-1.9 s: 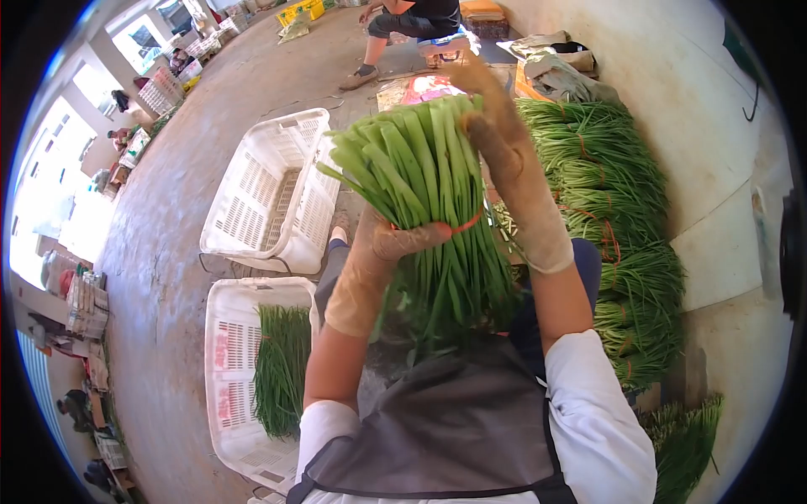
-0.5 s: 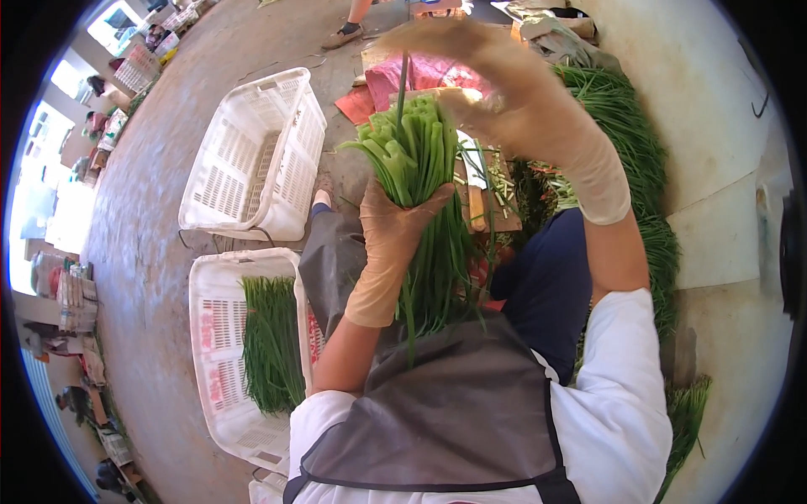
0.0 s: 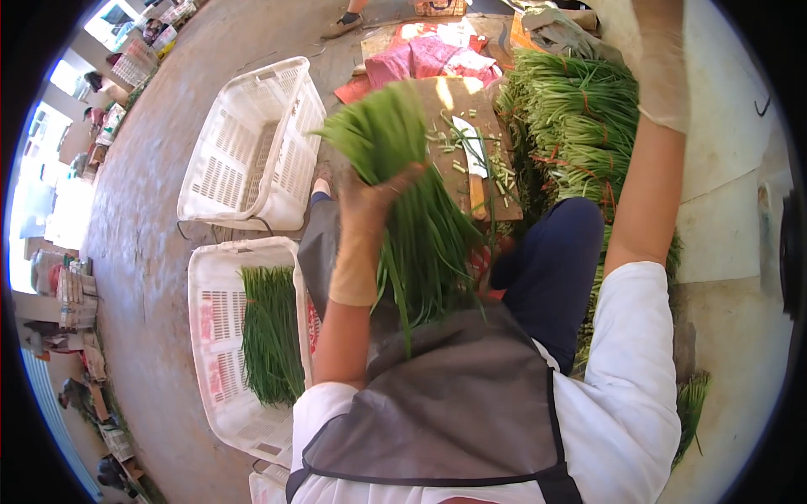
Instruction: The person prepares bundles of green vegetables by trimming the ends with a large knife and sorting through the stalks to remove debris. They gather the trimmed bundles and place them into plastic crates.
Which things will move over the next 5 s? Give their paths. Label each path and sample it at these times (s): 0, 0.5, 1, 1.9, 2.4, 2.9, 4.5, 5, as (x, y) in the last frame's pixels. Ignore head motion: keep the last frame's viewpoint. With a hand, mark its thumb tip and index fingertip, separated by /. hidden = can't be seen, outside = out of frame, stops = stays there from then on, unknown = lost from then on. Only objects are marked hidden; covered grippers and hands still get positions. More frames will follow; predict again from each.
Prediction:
tied bundle of green chives: (403, 202) (292, 116) (452, 77) (560, 427) (544, 342) (551, 336) stops
tied bundle of green chives: hidden hidden (627, 337) (627, 337) (627, 337) (628, 336) (403, 168) (391, 164)
large knife with wooden handle: (474, 161) (474, 161) (474, 161) (474, 161) (474, 161) (474, 161) (488, 155) (491, 129)
left hand: (414, 171)/(390, 144) (195, 65)/(230, 42) outside (441, 174)/(441, 166) (432, 184)/(435, 182) (449, 190)/(450, 186) (417, 173)/(435, 144) (445, 177)/(454, 130)

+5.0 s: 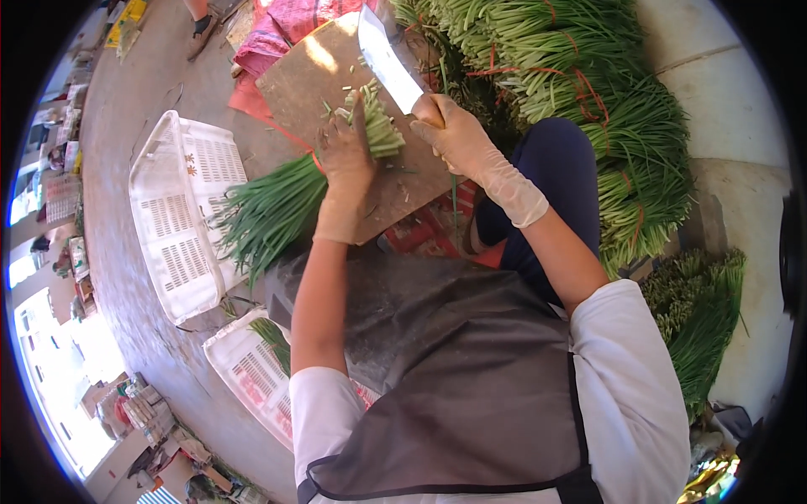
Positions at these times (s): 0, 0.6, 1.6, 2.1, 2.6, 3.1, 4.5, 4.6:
tied bundle of green chives: (303, 183) (308, 176) (302, 171) (267, 159) (310, 96) hidden (300, 104) (300, 104)
tied bundle of green chives: hidden hidden hidden (614, 115) (616, 143) (663, 39) (310, 186) (305, 186)
large knife with wooden handle: (396, 73) (392, 96) (374, 101) (385, 109) (385, 109) (385, 109) (430, 85) (430, 90)
left hand: (374, 149)/(353, 95) (384, 136)/(358, 116) (375, 136)/(351, 112) (283, 118)/(264, 92) (335, 90)/(311, 51) unknown
right hand: (417, 126)/(427, 106) (417, 143)/(430, 131) (396, 131)/(404, 130) (569, 114)/(569, 94) (612, 157)/(598, 124) unknown

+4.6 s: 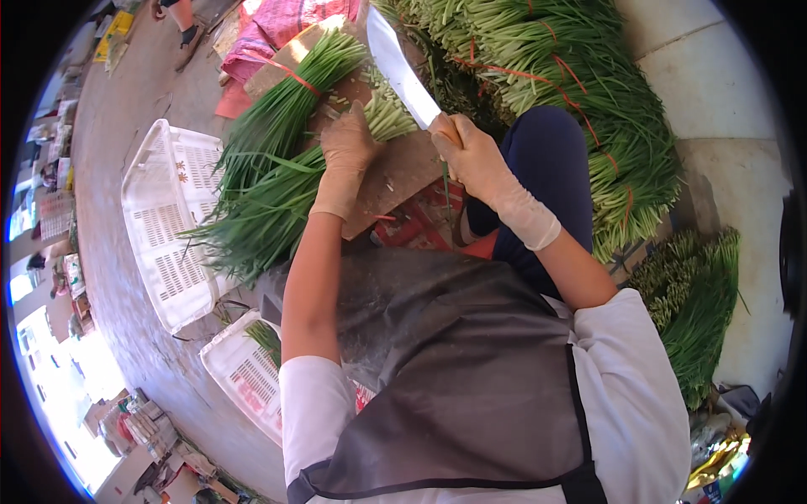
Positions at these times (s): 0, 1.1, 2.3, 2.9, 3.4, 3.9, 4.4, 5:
tied bundle of green chives: (293, 186) (317, 185) (324, 191) (323, 205) (168, 126) (283, 109) stops
tied bundle of green chives: hidden hidden hidden hidden hidden (636, 200) (643, 199) outside
large knife with wooden handle: (409, 83) (401, 124) (404, 133) stops
left hand: (387, 144)/(358, 103) (405, 150)/(381, 133) (355, 190)/(388, 153) (339, 212)/(358, 192) (159, 91)/(156, 73) (289, 41)/(280, 41) (263, 45)/(251, 37) unknown
right hand: (435, 139)/(441, 131) (423, 169)/(433, 167) (425, 178)/(444, 176) (422, 172)/(428, 170) (523, 83)/(525, 71) (630, 220)/(612, 185) (644, 209)/(655, 180) unknown

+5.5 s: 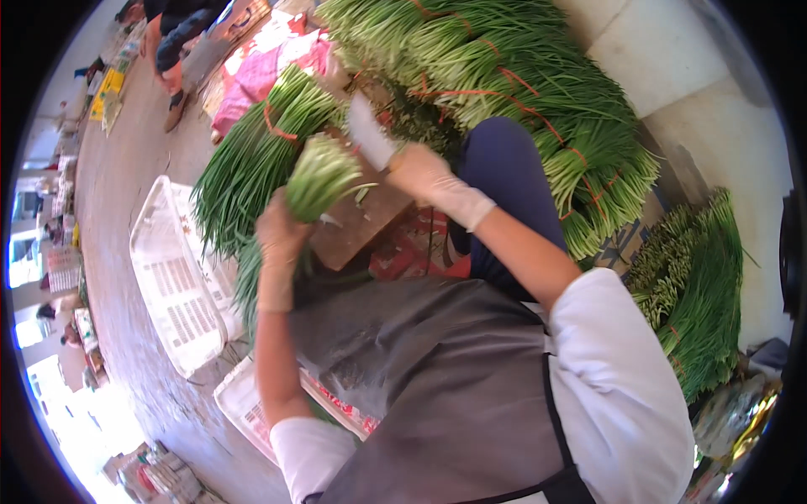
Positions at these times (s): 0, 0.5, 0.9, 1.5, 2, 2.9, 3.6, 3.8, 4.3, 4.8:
tied bundle of green chives: (293, 212) (300, 228) (299, 225) (302, 229) (305, 216) (208, 132) (277, 131) (276, 131) (275, 152) (275, 152)
tied bundle of green chives: hidden hidden hidden hidden hidden (423, 6) (423, 6) (430, 10) outside (203, 259)
large knife with wooden handle: (376, 141) (385, 129) (369, 140) (368, 160) (368, 146) (380, 172) (380, 172) (380, 172) (380, 172) (380, 153)
left hand: (310, 211)/(291, 187) (366, 192)/(345, 136) (364, 176)/(346, 150) (371, 185)/(355, 171) (369, 180)/(359, 171) (234, 112)/(196, 81) (292, 112)/(259, 78) (292, 102)/(257, 76) outside (238, 251)/(204, 218)
right hand: (398, 174)/(404, 166) (409, 172)/(421, 164) (399, 186)/(411, 180) (392, 195)/(402, 193) (394, 200)/(401, 193) outside (425, 6)/outside (442, 22)/(408, 5) outside (390, 186)/(399, 151)

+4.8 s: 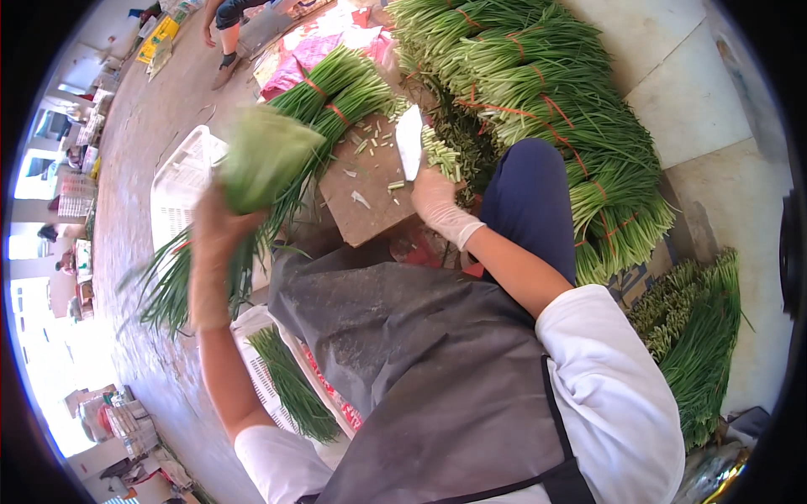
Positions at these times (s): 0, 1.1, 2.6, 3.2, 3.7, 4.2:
tied bundle of green chives: (230, 208) (320, 194) (314, 190) (175, 301) (248, 325) (244, 303)
large knife with wooden handle: (411, 151) (423, 128) (430, 147) (391, 171) stops
left hand: (264, 210)/(238, 172) (405, 176)/(386, 153) (377, 172)/(356, 142) (210, 314)/(131, 231) (271, 341)/(242, 233) (302, 292)/(241, 228)
right hand: (415, 184)/(429, 154) (438, 170)/(444, 148) (425, 172)/(429, 183) (195, 315)/(160, 206) (162, 89)/(150, 78) outside

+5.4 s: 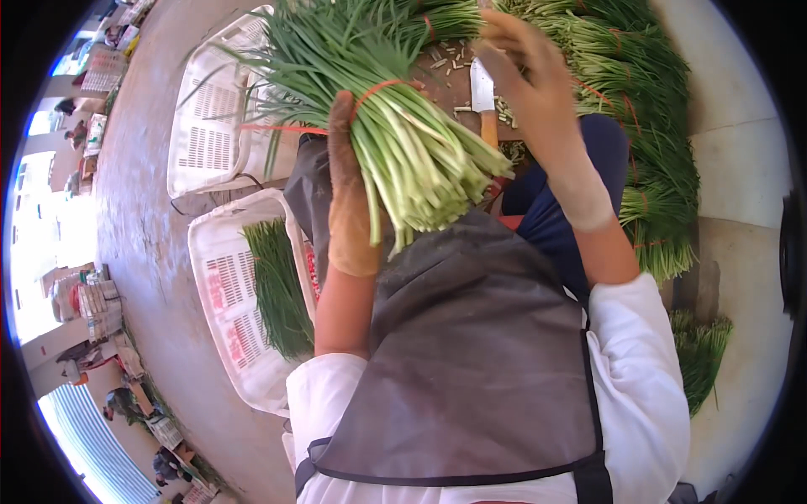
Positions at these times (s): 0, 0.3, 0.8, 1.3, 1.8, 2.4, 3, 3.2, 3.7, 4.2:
tied bundle of green chives: (372, 107) (348, 103) (296, 114) (381, 189) (372, 194) (379, 203) (404, 219) (398, 211) stops
left hand: (349, 89)/(411, 78) (326, 86)/(371, 76) (312, 145)/(323, 128) (357, 259)/(337, 206) (340, 225)/(332, 209) (347, 243)/(337, 224) (373, 270)/(363, 245) (377, 269)/(367, 242) (378, 266)/(372, 247) (374, 260)/(367, 238)
right hand: (463, 63)/(478, 40) (438, 174)/(442, 140) (452, 164)/(447, 149) (396, 172)/(378, 157) (520, 121)/(508, 111) (428, 127)/(435, 105) (436, 65)/(424, 64) (419, 110)/(421, 103) (497, 79)/(473, 37) (516, 17)/(514, 9)

